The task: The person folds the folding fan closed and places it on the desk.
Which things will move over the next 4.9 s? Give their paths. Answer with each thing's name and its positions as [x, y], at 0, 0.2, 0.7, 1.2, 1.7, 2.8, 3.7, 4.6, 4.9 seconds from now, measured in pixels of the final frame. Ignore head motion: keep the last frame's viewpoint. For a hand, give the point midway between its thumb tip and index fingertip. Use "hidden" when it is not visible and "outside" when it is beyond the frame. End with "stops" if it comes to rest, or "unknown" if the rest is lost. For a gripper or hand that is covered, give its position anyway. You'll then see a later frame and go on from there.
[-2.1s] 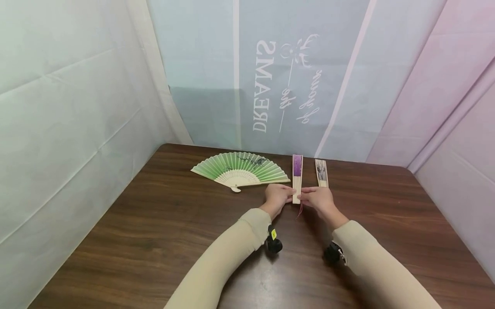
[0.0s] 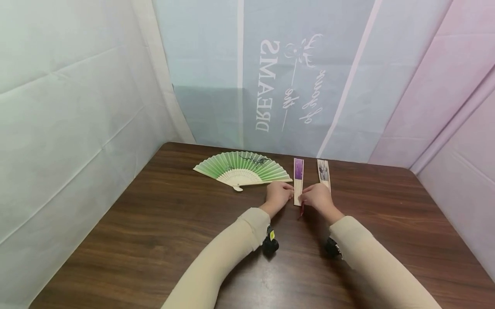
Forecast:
left hand: [298, 191] [294, 186] [276, 172] [239, 163] [206, 163] [193, 163] [194, 164] [190, 170] [194, 170]
right hand: [306, 198] [305, 194] [287, 184] [273, 183] [263, 185] [257, 182] [256, 181] [261, 186] [262, 187]

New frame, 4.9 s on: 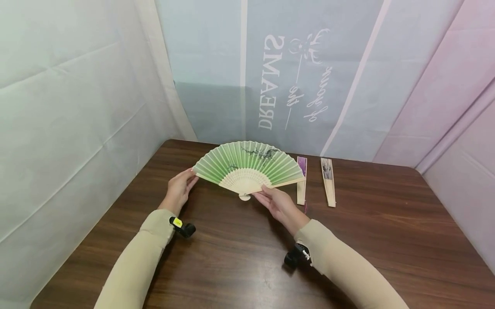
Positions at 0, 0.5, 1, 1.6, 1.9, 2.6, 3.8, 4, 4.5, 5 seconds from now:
green folding fan: [247, 168] [246, 169] [248, 170] [250, 171] [250, 171] [250, 173] [251, 175] stops
left hand: [196, 170] [209, 174] [222, 181] [228, 183] [228, 183] [231, 182] [236, 182] stops

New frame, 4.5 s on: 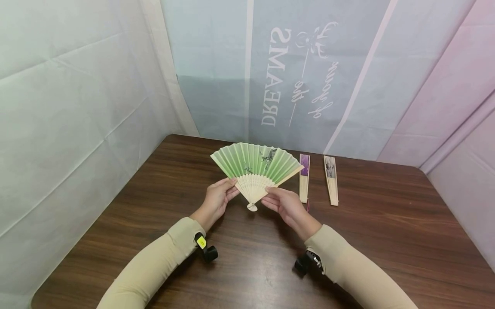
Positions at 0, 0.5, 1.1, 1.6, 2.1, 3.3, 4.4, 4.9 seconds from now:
green folding fan: [254, 174] [255, 175] [255, 177] [255, 179] [256, 180] [257, 182] stops
left hand: [239, 180] [240, 181] [241, 183] [243, 184] [245, 184] [248, 185] stops
right hand: [271, 191] [270, 192] [268, 193] [267, 195] [267, 195] [264, 198] stops

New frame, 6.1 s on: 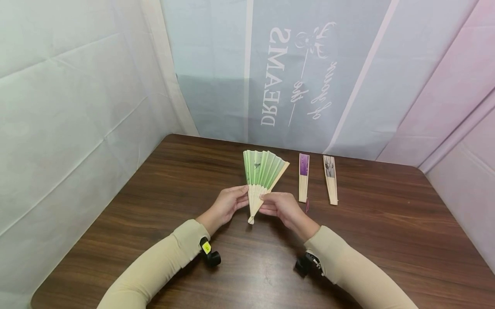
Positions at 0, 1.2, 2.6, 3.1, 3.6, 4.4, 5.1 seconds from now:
left hand: [252, 189] [255, 193] [258, 194] [259, 196] stops

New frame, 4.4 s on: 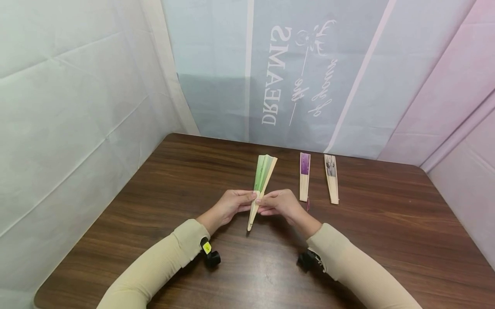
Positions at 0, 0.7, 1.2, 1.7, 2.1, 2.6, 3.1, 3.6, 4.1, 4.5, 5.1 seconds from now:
right hand: [260, 204] [261, 204] [262, 202] [262, 200] [263, 200] [265, 199] [266, 197] stops

